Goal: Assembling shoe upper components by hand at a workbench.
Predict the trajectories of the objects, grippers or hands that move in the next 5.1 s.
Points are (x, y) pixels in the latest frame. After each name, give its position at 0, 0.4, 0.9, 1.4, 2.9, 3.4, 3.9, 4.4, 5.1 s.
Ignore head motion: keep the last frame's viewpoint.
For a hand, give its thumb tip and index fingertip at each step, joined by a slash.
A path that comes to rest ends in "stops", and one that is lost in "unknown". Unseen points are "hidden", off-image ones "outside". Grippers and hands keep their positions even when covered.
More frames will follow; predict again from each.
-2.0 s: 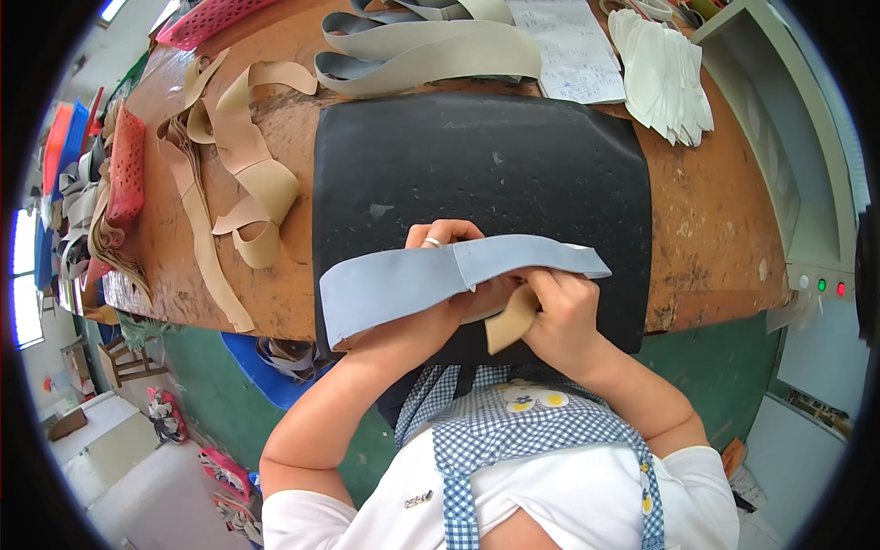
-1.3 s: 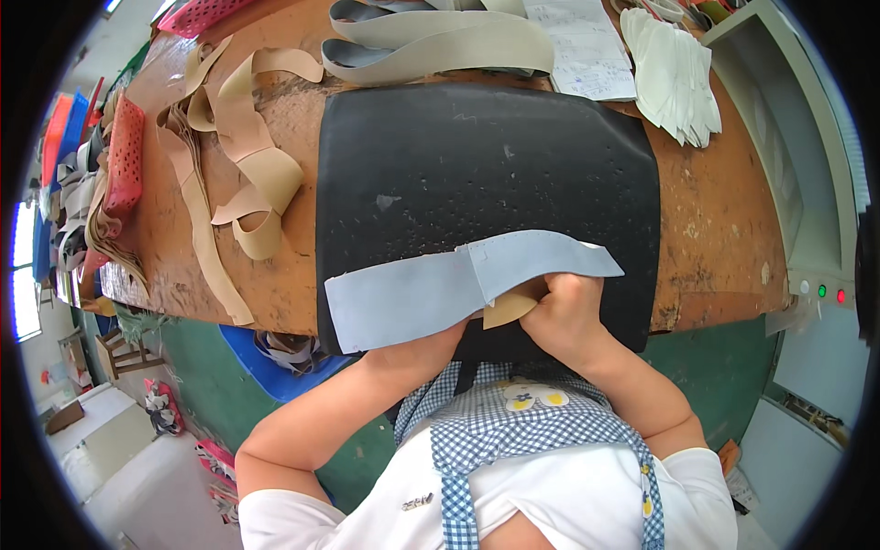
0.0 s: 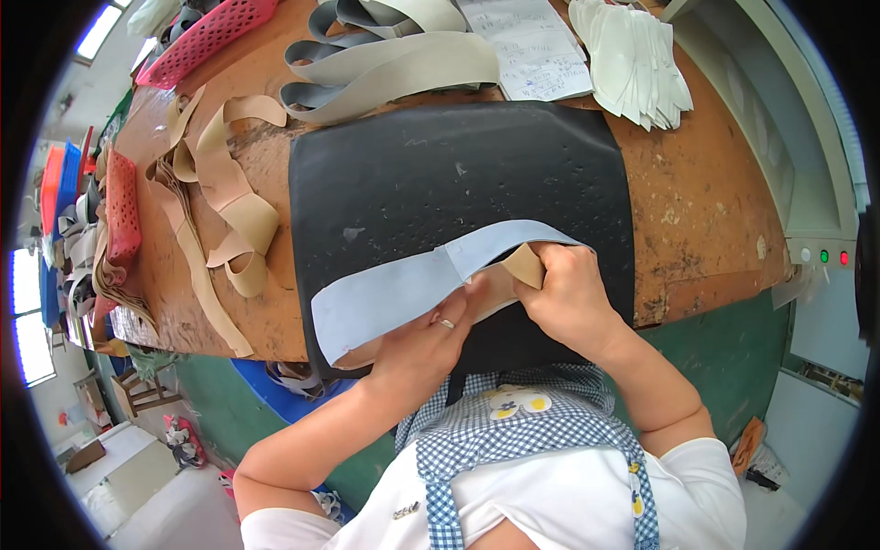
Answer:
light blue shoe upper with tan lining: (448, 267) (459, 265) (466, 260) (466, 255) (495, 238) (498, 223) stops
left hand: (450, 331)/(469, 290) (480, 335)/(485, 295) (472, 331)/(491, 279) (491, 321)/(509, 270) (523, 312)/(538, 267) (519, 313)/(546, 265) (522, 307)/(547, 261) (522, 309)/(551, 259) (538, 287)/(568, 236)
right hand: (517, 273)/(522, 260) (522, 266)/(534, 256) (539, 266)/(546, 258) (535, 266)/(545, 263) (587, 257)/(597, 261) (585, 248)/(596, 257) (590, 253)/(593, 254) (586, 249)/(594, 255) (594, 209)/(597, 198)

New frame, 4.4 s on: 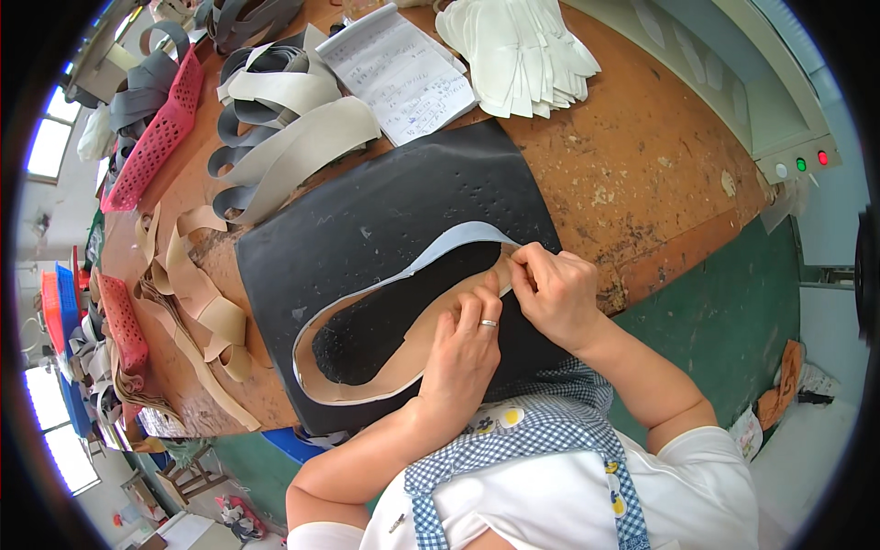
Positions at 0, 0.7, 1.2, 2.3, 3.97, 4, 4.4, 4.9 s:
light blue shoe upper with tan lining: (418, 264) (420, 263) (395, 244) (401, 231) (396, 233) (395, 234) (385, 247) (389, 238)
left hand: (472, 335)/(483, 281) (482, 310)/(492, 254) (429, 356)/(437, 314) (413, 359)/(384, 309) (420, 343)/(418, 331) (419, 343)/(418, 332) (426, 375)/(428, 346) (425, 373)/(429, 346)
right hand: (514, 261)/(522, 266) (513, 218)/(513, 206) (495, 200)/(504, 167) (515, 268)/(506, 243) (460, 345)/(443, 327) (460, 346)/(443, 328) (467, 349)/(450, 329) (457, 349)/(446, 328)

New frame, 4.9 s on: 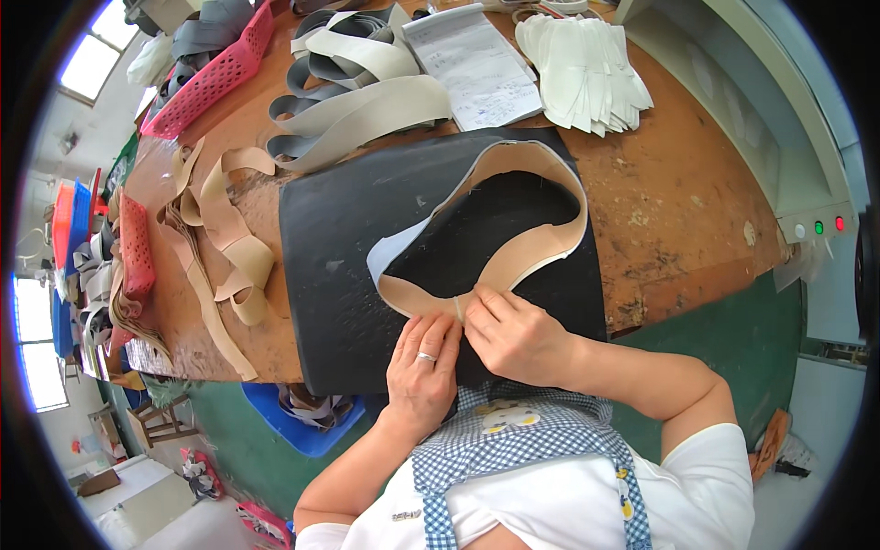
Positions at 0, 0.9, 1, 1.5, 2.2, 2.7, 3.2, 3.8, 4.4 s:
light blue shoe upper with tan lining: (440, 213) (434, 223) (431, 225) (434, 228) (487, 220) (545, 225) (538, 183) (543, 192) (537, 178)
left hand: (444, 353)/(456, 325) (438, 352)/(453, 327) (439, 352)/(455, 327) (447, 353)/(457, 326) (485, 320)/(492, 292) (497, 299)/(511, 266) (516, 268)/(515, 256) (498, 302)/(519, 263) (509, 248)/(503, 271)
right hand: (483, 333)/(477, 310) (495, 332)/(482, 314) (493, 331)/(481, 313) (486, 340)/(477, 316) (533, 261)/(533, 254) (632, 209)/(614, 206) (532, 275)/(540, 248) (574, 246)/(577, 251) (544, 310)/(535, 292)

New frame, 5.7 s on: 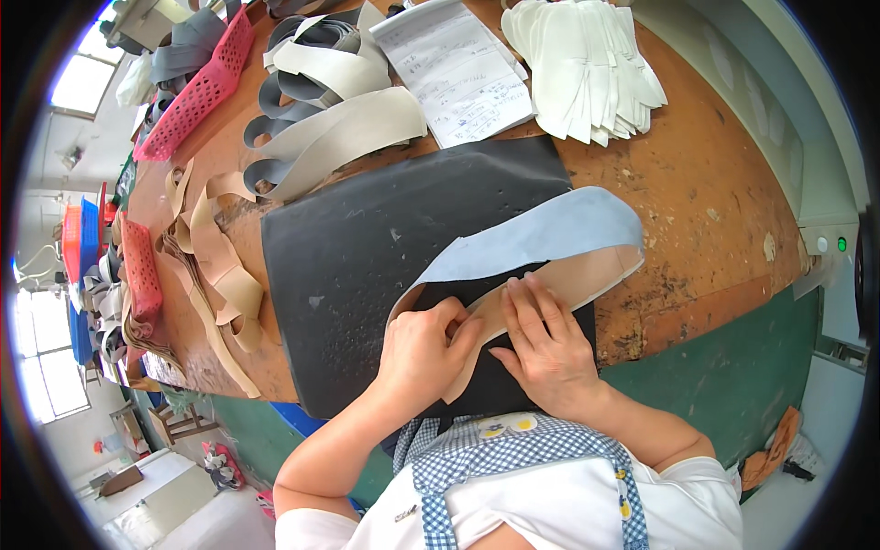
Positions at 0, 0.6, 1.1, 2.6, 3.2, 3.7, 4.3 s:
light blue shoe upper with tan lining: (512, 245) (504, 246) (491, 276) (485, 281) (484, 293) (488, 274) (476, 292)
left hand: (477, 321)/(460, 325) (471, 316)/(453, 324) (448, 350)/(444, 343) (444, 348)/(440, 336) (434, 362)/(436, 344) (439, 362)/(433, 355) (424, 363)/(417, 355)
right hand: (504, 354)/(508, 300) (493, 362)/(491, 306) (483, 368)/(489, 314) (471, 382)/(462, 332) (461, 388)/(460, 346) stops

